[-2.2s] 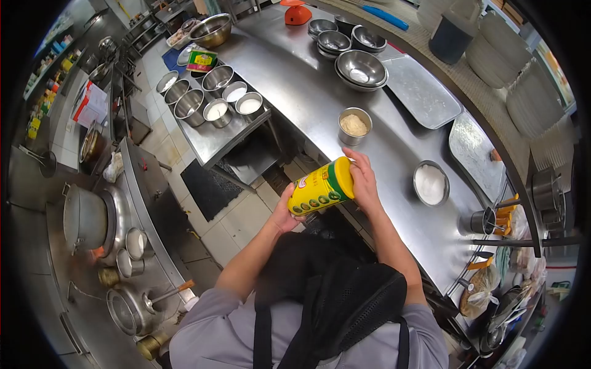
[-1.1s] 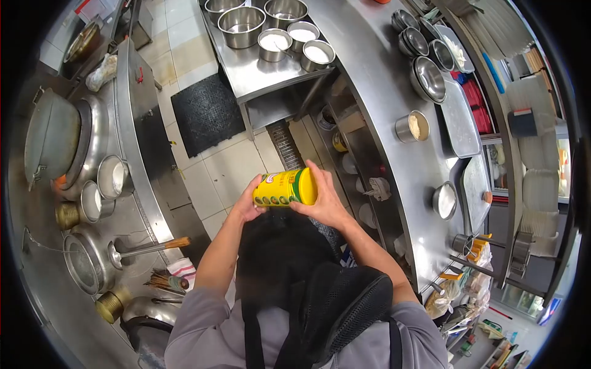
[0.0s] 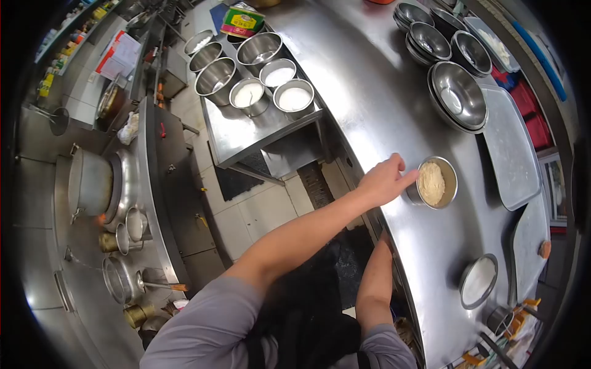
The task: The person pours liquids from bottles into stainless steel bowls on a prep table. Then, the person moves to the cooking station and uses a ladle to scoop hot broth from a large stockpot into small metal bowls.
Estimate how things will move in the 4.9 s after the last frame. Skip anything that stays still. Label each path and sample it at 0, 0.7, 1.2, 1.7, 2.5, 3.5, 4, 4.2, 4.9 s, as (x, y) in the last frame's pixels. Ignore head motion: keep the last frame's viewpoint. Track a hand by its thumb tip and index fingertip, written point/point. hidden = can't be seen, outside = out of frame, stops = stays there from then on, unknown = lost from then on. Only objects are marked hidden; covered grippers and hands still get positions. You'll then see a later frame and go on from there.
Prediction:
steel cup of yellow powder: (432, 183) (282, 164) (222, 131) (253, 120) stops
translucent white plastic jug: hidden hidden hidden hidden hidden (377, 214) (351, 228) (330, 230) (226, 246)
white jug cap: hidden hidden hidden hidden hidden hidden (376, 222) (335, 224) (195, 226)
left hand: (416, 174)/(399, 173) (254, 172)/(252, 177) (202, 136)/(201, 145) (230, 120)/(233, 127) (190, 180)/(196, 189) (255, 251)/(253, 248) (259, 248)/(258, 246) (269, 238)/(269, 234) (201, 230)/(196, 217)
right hand: (386, 209)/(399, 207) (347, 230)/(350, 220) (235, 112)/(235, 103) (248, 93)/(252, 90) (276, 198)/(281, 199) (375, 223)/(384, 222) (370, 216)/(364, 225) (327, 227)/(329, 234) (208, 238)/(220, 235)

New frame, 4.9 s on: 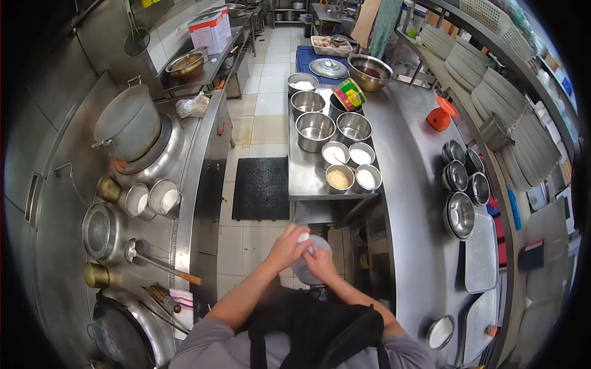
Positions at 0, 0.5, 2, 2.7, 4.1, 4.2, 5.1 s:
translucent white plastic jug: (312, 260) (312, 236) (375, 124) (380, 119) (388, 145) (388, 145) (395, 140)
white jug cap: (304, 238) (300, 203) (373, 98) (344, 63) hidden hidden hidden
left hand: (311, 243)/(307, 232) (302, 214)/(312, 198) (377, 103)/(378, 94) (349, 60)/(343, 68) (257, 186)/(252, 195) stops
right hand: (302, 250)/(305, 251) (304, 219)/(313, 228) (374, 112)/(382, 124) (371, 102)/(381, 111) (371, 129)/(377, 133) stops

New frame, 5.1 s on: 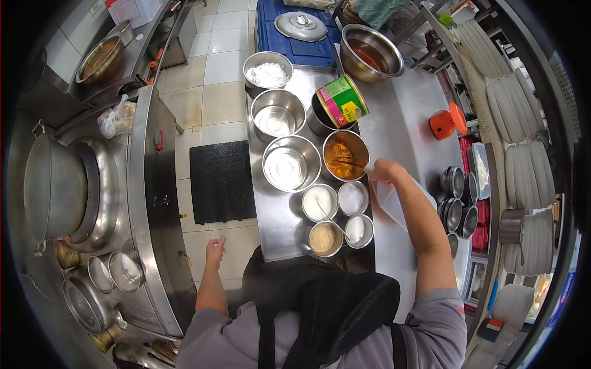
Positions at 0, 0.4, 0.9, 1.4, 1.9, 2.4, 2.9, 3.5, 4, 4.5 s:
translucent white plastic jug: (403, 196) (405, 191) (401, 185) (402, 184) (408, 178) (415, 173) (417, 156) (417, 183) (291, 342) (228, 336)
white jug cap: hidden hidden hidden hidden hidden hidden hidden hidden (255, 353) (199, 346)
left hand: (225, 237)/(221, 242) (226, 239)/(221, 243) (224, 244)/(219, 247) (224, 243)/(218, 244) (225, 242)/(220, 243) (227, 241)/(222, 242) (227, 246)/(221, 245) (226, 257)/(221, 253) (274, 358)/(254, 346) (214, 351)/(196, 338)
right hand: (372, 178)/(379, 178) (373, 178)/(375, 177) (368, 172)/(370, 173) (368, 171)/(372, 169) (374, 170)/(373, 166) (375, 169)/(375, 162) (369, 156)/(369, 149) (386, 159)/(391, 158) (280, 352)/(294, 342) (216, 341)/(227, 332)

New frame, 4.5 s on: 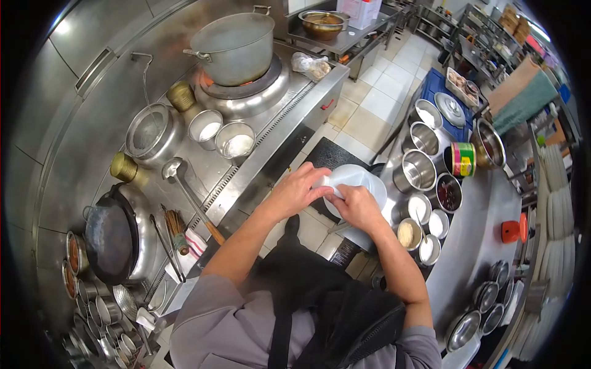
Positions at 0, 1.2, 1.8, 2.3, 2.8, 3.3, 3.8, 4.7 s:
translucent white plastic jug: (356, 191) (360, 133) (397, 145) (391, 146) (396, 159) hidden hidden hidden
white jug cap: (322, 181) (361, 134) (387, 142) (402, 147) (410, 162) hidden hidden hidden
small white plastic seal: hidden (341, 125) (324, 158) (324, 158) (324, 157) (332, 144) hidden hidden
left hand: (331, 193)/(328, 173) (346, 129)/(347, 116) (330, 160)/(329, 155) (330, 158)/(328, 155) (330, 157)/(328, 155) (338, 145)/(340, 148) (375, 120)/(369, 129) outside
right hand: (330, 196)/(342, 200) (359, 136)/(359, 140) (396, 147)/(394, 154) (396, 144)/(394, 151) (403, 157)/(401, 165) (346, 142)/(349, 143) (384, 138)/(390, 133) outside

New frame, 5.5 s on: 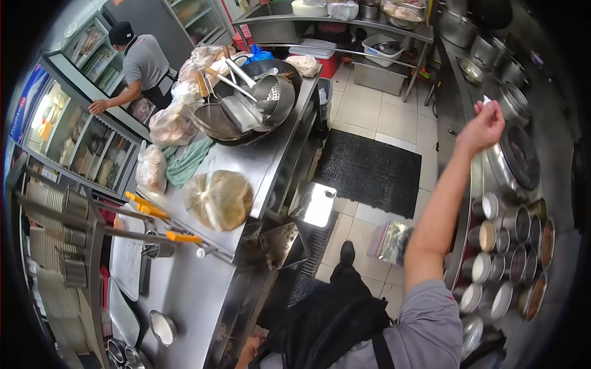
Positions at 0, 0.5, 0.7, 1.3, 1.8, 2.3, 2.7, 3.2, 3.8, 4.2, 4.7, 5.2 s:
left hand: (264, 333)/(265, 331) (294, 327)/(298, 331) (290, 340)/(301, 337) outside outside outside outside outside outside outside outside unknown
right hand: (493, 104)/(492, 102) (334, 180)/(335, 179) (333, 264)/(333, 262) (260, 351)/(259, 352) (229, 343)/(225, 341) (223, 361)/(225, 353) (224, 352)/(229, 347) (224, 347)/(222, 342) outside outside outside unknown

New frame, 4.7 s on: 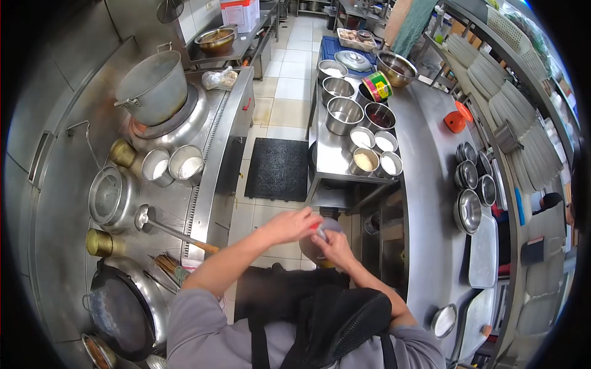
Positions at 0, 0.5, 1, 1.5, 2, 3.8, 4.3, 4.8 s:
dark sauce jug with yellow label: (322, 244) (300, 155) (298, 88) (302, 86) (301, 90) (298, 87) stops
red jug cap: (315, 224) (300, 128) (291, 53) hidden hidden hidden hidden hidden
left hand: (316, 233)/(315, 221) (310, 135)/(304, 124) (298, 55)/(292, 55) (304, 88)/(307, 95) (300, 92)/(301, 98) (296, 88)/(295, 95) stops
right hand: (314, 238)/(323, 243) (299, 141)/(299, 152) (298, 81)/(298, 93) (322, 66)/(320, 71) (327, 76)/(325, 78) stops

